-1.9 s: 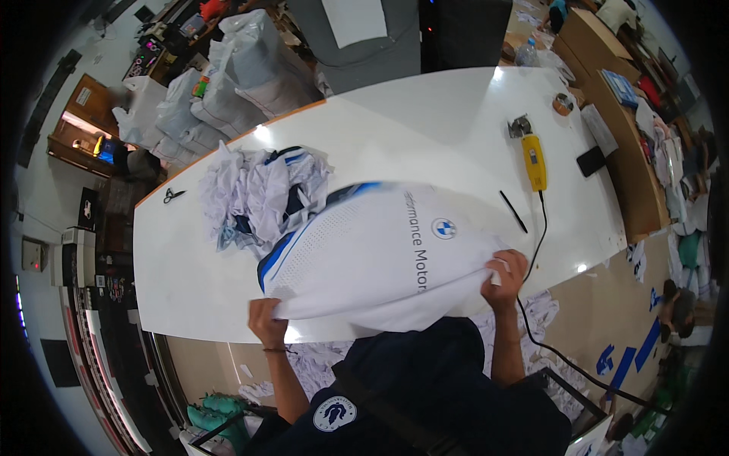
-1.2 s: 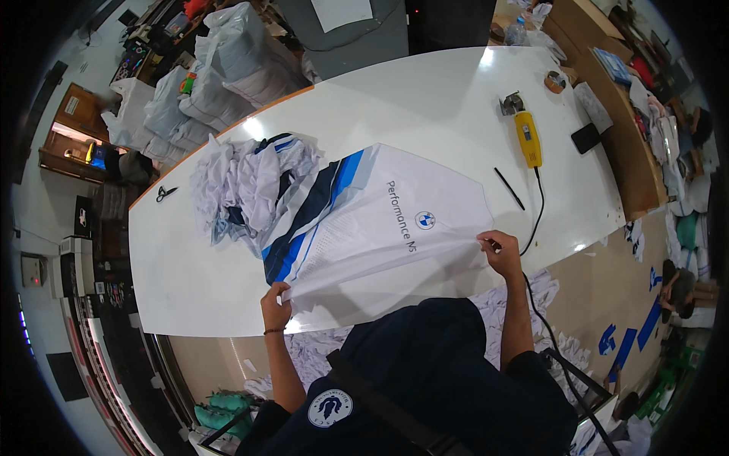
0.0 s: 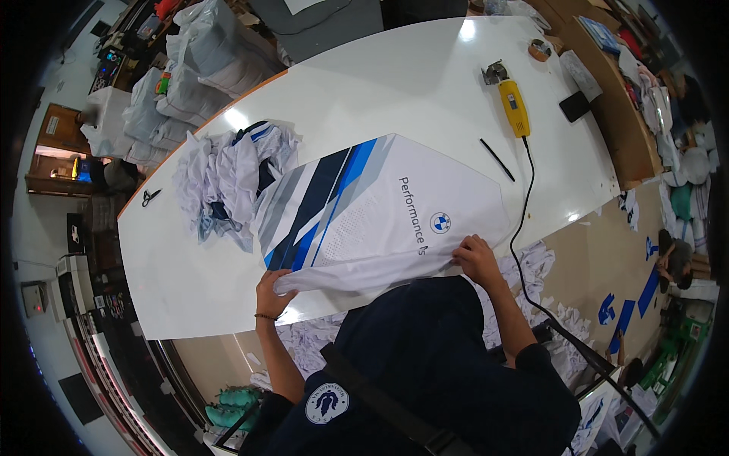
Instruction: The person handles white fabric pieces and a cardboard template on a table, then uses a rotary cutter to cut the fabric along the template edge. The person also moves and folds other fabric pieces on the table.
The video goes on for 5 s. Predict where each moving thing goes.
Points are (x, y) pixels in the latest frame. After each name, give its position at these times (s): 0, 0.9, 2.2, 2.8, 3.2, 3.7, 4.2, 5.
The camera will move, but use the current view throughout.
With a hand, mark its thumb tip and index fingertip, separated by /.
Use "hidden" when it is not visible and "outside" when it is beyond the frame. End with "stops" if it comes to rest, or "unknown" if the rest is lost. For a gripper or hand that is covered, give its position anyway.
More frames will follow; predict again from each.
white printed jersey fabric panel: (378, 217) (367, 215) (373, 228) (372, 226) (372, 227) (372, 226) (368, 228) (367, 221)
left hand: (292, 286)/(288, 272) (281, 256)/(277, 258) (279, 244)/(272, 238) (275, 241)/(270, 240) (271, 237)/(268, 237) (267, 235)/(264, 235) (273, 221)/(267, 223) (263, 205)/(259, 207)
right hand: (456, 263)/(457, 256) (456, 181)/(457, 178) (460, 208)/(461, 204) (446, 230)/(445, 226) (441, 236)/(441, 230) (436, 216)/(436, 214) (427, 187)/(428, 174) (425, 165)/(426, 154)

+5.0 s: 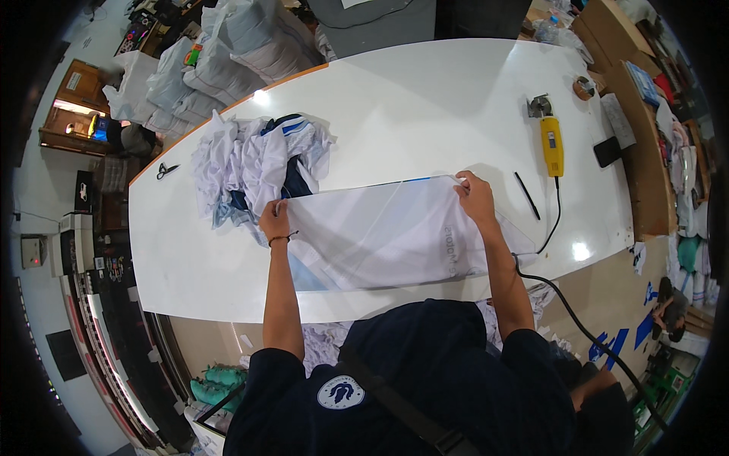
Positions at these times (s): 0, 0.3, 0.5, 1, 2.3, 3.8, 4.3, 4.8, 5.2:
white printed jersey fabric panel: (390, 235) (388, 235) (389, 234) (393, 236) (422, 237) (412, 236) (402, 237) (399, 240) (394, 237)
left hand: (285, 200)/(280, 201) (286, 201)/(280, 205) (289, 201)/(282, 204) (286, 202)/(276, 201) (442, 184)/(440, 180) (331, 182)/(323, 170) (310, 172)/(300, 160) (262, 262)/(259, 261) (301, 278)/(291, 280)
right hand: (456, 189)/(458, 177) (455, 187)/(459, 176) (455, 189)/(459, 176) (503, 240)/(509, 218) (530, 265)/(536, 261) (535, 252)/(538, 241) (537, 246)/(539, 235) (542, 247)/(543, 238) (544, 239)/(545, 229)

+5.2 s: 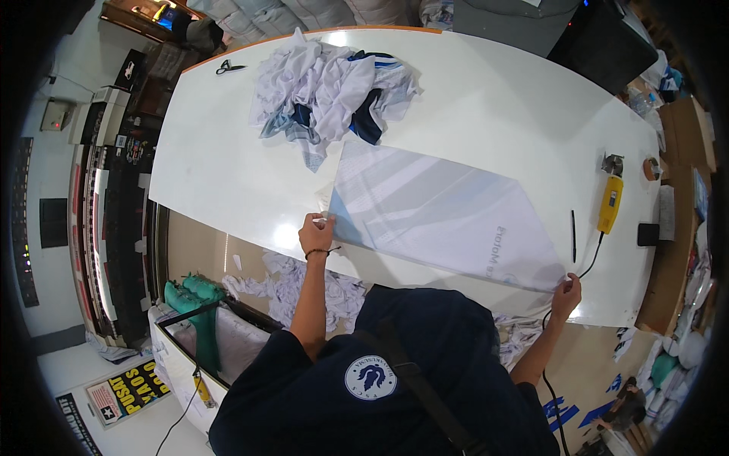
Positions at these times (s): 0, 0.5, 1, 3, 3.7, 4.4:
left hand: (333, 219)/(321, 217) (330, 198)/(309, 191) (326, 196)/(315, 185) (358, 189)/(349, 184) (365, 189)/(355, 179) (334, 188)/(319, 177)
right hand: (567, 283)/(572, 273) (549, 274)/(555, 269) (544, 280)/(555, 276) (541, 267)/(548, 262) (547, 267)/(556, 263) (520, 258)/(530, 251)

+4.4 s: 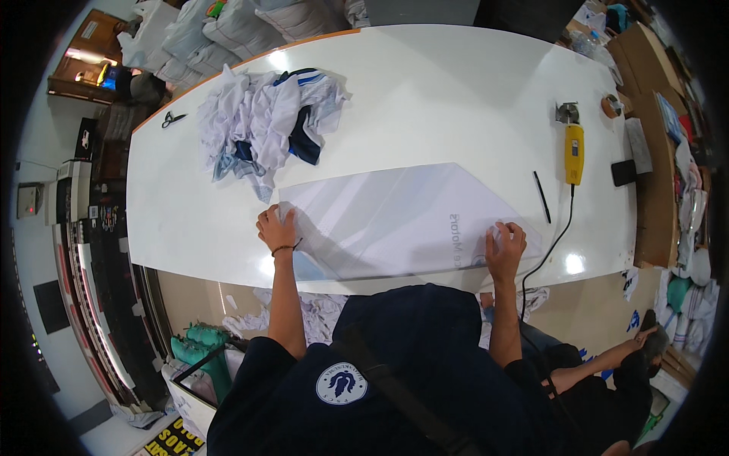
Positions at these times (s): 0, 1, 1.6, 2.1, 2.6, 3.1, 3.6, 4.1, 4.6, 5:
white printed jersey fabric panel: (404, 223) (411, 225) (411, 225) (411, 225) (401, 224) (386, 230) (374, 223) stops
small cardboard template: hidden (266, 251) (287, 222) (476, 240) (553, 254) (509, 252) stops
left hand: (292, 213)/(276, 206) (264, 245)/(249, 238) (277, 218)/(272, 216) (319, 219)/(303, 210) (278, 225)/(271, 230) (259, 217)/(249, 218) (407, 261)/(410, 250) (455, 265)/(455, 251) (479, 265)/(483, 246) (484, 272)/(491, 251)
right hand: (491, 234)/(500, 224) (458, 235)/(463, 226) (462, 237)/(469, 224) (471, 238)/(472, 235) (552, 245)/(557, 238) (500, 248)/(507, 251) (499, 251)/(504, 250) (513, 247)/(516, 245) stops

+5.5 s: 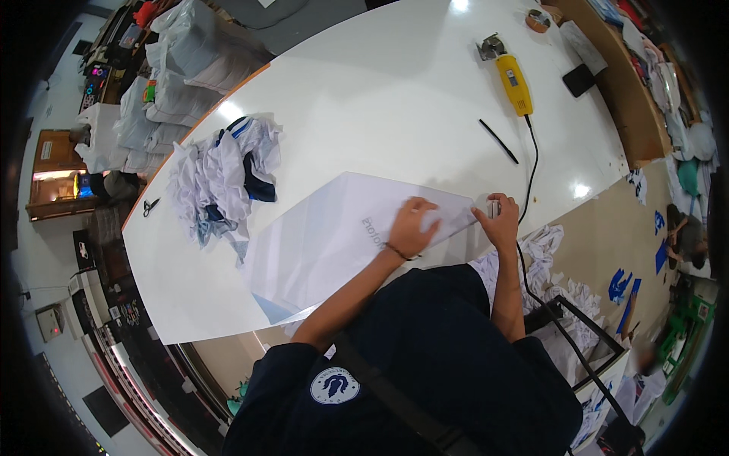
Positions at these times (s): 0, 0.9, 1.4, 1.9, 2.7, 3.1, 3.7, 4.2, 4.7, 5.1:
white printed jersey fabric panel: (342, 237) (349, 238) (364, 235) (371, 228) (328, 243) stops
small cardboard template: (486, 206) (486, 205) (498, 198) (517, 214) (456, 215) (433, 213) (423, 210) stops
left hand: (436, 223)/(434, 210) (297, 238)/(285, 234) (263, 265)/(254, 264) (292, 246)/(278, 251) (368, 227)/(366, 219) (421, 231)/(418, 223) (405, 227)/(405, 223) stops
right hand: (477, 211)/(491, 199) (479, 214)/(492, 196) (502, 196)/(509, 189) (531, 205)/(521, 193) (467, 215)/(459, 198) (445, 220)/(449, 202) (435, 220)/(443, 210) stops

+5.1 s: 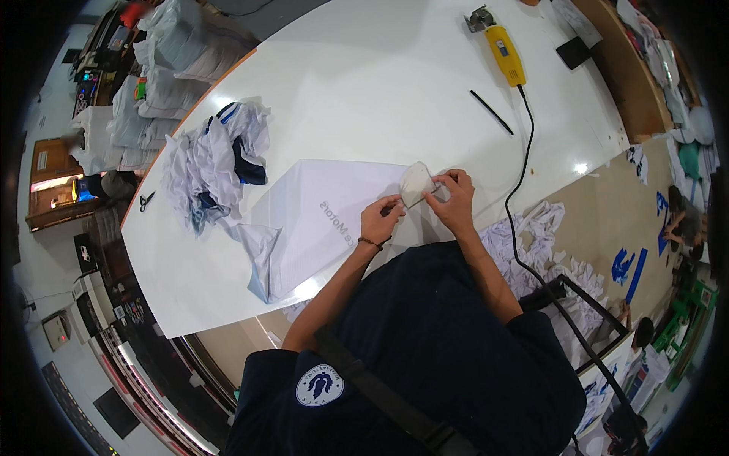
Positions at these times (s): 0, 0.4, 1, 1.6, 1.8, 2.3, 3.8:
left hand: (401, 204)/(401, 198) (402, 205)/(401, 198) (402, 206)/(401, 197) (400, 210)/(402, 196) (400, 211)/(401, 196) (349, 197)/(349, 185) (423, 214)/(426, 191)
right hand: (427, 195)/(436, 182) (428, 196)/(436, 181) (428, 194)/(437, 181) (428, 194)/(437, 181) (428, 194)/(437, 181) (428, 195)/(437, 181) (492, 132)/(494, 122)

